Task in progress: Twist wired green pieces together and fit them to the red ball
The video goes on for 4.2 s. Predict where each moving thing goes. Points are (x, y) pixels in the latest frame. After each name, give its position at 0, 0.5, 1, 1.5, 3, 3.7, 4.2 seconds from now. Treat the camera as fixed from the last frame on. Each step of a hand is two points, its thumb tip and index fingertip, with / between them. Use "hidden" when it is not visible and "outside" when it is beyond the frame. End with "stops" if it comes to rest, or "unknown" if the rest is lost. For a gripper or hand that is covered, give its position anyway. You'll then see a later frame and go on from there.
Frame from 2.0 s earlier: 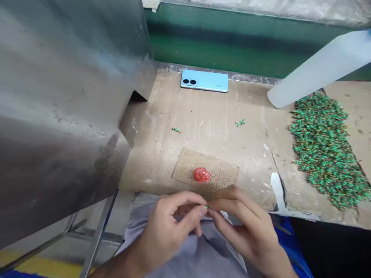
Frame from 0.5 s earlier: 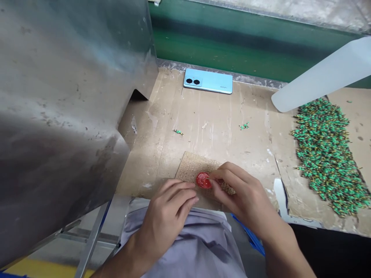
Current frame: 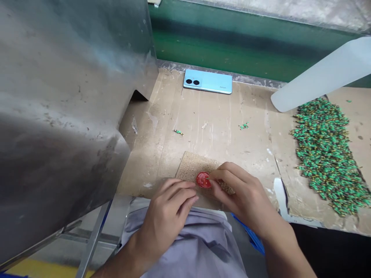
small green wired piece: hidden hidden hidden (236, 173) hidden (210, 246) (213, 251)
left hand: (193, 195)/(198, 197) (192, 194)/(198, 197) (193, 193)/(198, 196) (192, 193)/(198, 196) (192, 193)/(198, 193) (220, 263)/(212, 243) (223, 265)/(216, 254)
right hand: (213, 182)/(208, 184) (211, 182)/(209, 185) (212, 180)/(210, 185) (239, 179)/(238, 179) (245, 193)/(244, 196) (215, 242)/(216, 251) (215, 246)/(218, 257)

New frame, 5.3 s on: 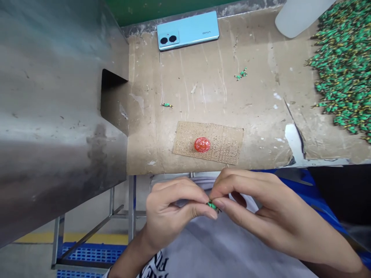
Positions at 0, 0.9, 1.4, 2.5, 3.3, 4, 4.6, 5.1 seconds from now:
small green wired piece: (213, 206) (215, 212) (215, 202) (212, 196) (207, 197) (207, 195) (211, 206) hidden
left hand: (222, 215)/(215, 208) (216, 214)/(214, 217) (221, 215)/(215, 197) (202, 199)/(207, 202) (205, 200)/(202, 205) (205, 198)/(200, 202) (207, 204)/(207, 208) (204, 216)/(212, 216)
right hand: (215, 202)/(215, 211) (212, 211)/(216, 217) (219, 211)/(217, 207) (212, 202)/(205, 201) (208, 205)/(209, 217) (207, 201)/(204, 213) (212, 210)/(208, 230) (214, 217)/(213, 240)

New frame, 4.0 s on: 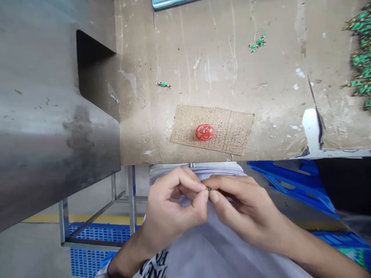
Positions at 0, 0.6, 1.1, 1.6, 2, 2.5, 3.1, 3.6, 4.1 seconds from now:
small green wired piece: (209, 189) (214, 202) hidden hidden hidden hidden hidden hidden hidden
small green wired piece: (164, 85) (164, 85) (164, 85) (164, 85) (164, 85) (186, 103) (211, 179) (211, 177) (215, 173)
left hand: (206, 193)/(201, 197) (208, 200)/(209, 206) (204, 211)/(214, 213) unknown
right hand: (209, 196)/(205, 209) (214, 208)/(209, 227) (217, 215)/(215, 238) outside (334, 78)/(314, 79) (278, 90)/(271, 79) unknown

